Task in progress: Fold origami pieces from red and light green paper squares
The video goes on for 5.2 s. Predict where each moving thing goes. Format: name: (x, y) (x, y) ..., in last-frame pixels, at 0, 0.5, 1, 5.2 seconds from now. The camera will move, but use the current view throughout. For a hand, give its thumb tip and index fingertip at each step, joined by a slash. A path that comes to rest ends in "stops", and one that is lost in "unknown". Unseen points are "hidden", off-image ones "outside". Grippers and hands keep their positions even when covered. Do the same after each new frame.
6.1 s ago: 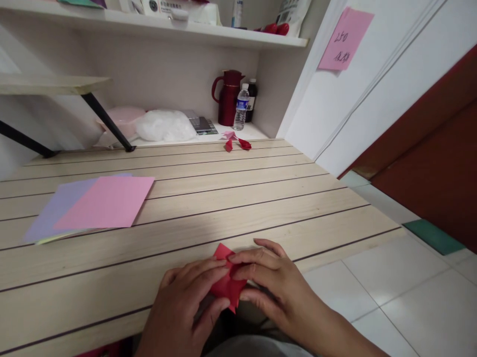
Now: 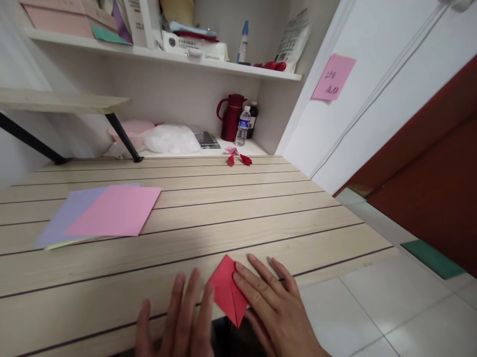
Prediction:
red origami paper: (230, 289) (234, 290) (233, 280) (249, 263)
right hand: (253, 301)/(233, 279) (250, 304)/(239, 285) (248, 280)/(249, 282) (259, 278)/(261, 256)

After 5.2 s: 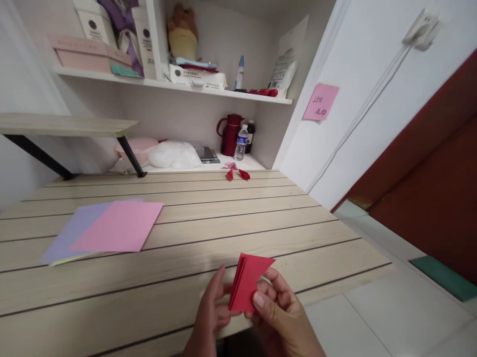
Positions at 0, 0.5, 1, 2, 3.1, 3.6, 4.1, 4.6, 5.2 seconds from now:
red origami paper: (247, 281) (239, 283) (241, 289) (247, 300) (241, 294) (242, 299) (239, 301) (243, 267) (232, 284)
right hand: (257, 295)/(259, 273) (307, 285)/(297, 269) (264, 285)/(241, 280) (261, 320)/(248, 298) (248, 281)/(255, 285) (268, 344)/(248, 295) (260, 317)/(250, 307) (261, 257)/(262, 275) (254, 285)/(247, 291)

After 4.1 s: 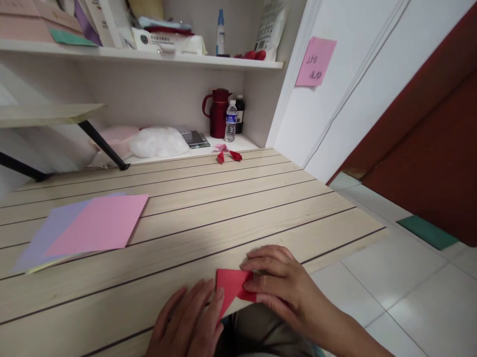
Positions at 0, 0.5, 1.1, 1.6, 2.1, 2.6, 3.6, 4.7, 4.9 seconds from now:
red origami paper: (233, 286) (233, 253) (223, 271) (227, 278) (232, 285) (225, 294) (222, 288) stops
left hand: (212, 316)/(219, 296) (191, 270)/(189, 240) (208, 280)/(217, 273) unknown
right hand: (254, 299)/(244, 290) (251, 241)/(254, 258) (245, 271)/(238, 277) (252, 294)/(240, 296) (246, 289)/(232, 286) (240, 303)/(234, 299) (233, 282)/(240, 286) (240, 356)/(224, 298) (253, 327)/(238, 288)

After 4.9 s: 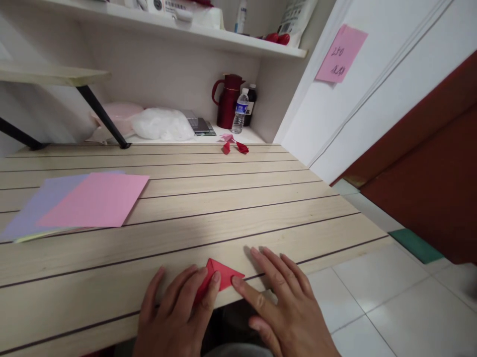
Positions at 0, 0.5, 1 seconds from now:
left hand: (192, 311)/(219, 280) (209, 311)/(219, 278) (189, 289)/(209, 258)
right hand: (247, 317)/(236, 278) (234, 325)/(221, 297) (232, 314)/(219, 291)

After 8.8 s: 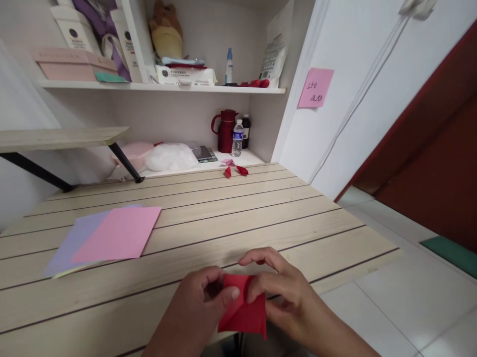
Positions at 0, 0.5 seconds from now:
red origami paper: (243, 305) (240, 285)
left hand: (241, 286)/(236, 300) (222, 281)/(225, 261)
right hand: (254, 298)/(248, 310) (255, 287)/(249, 292)

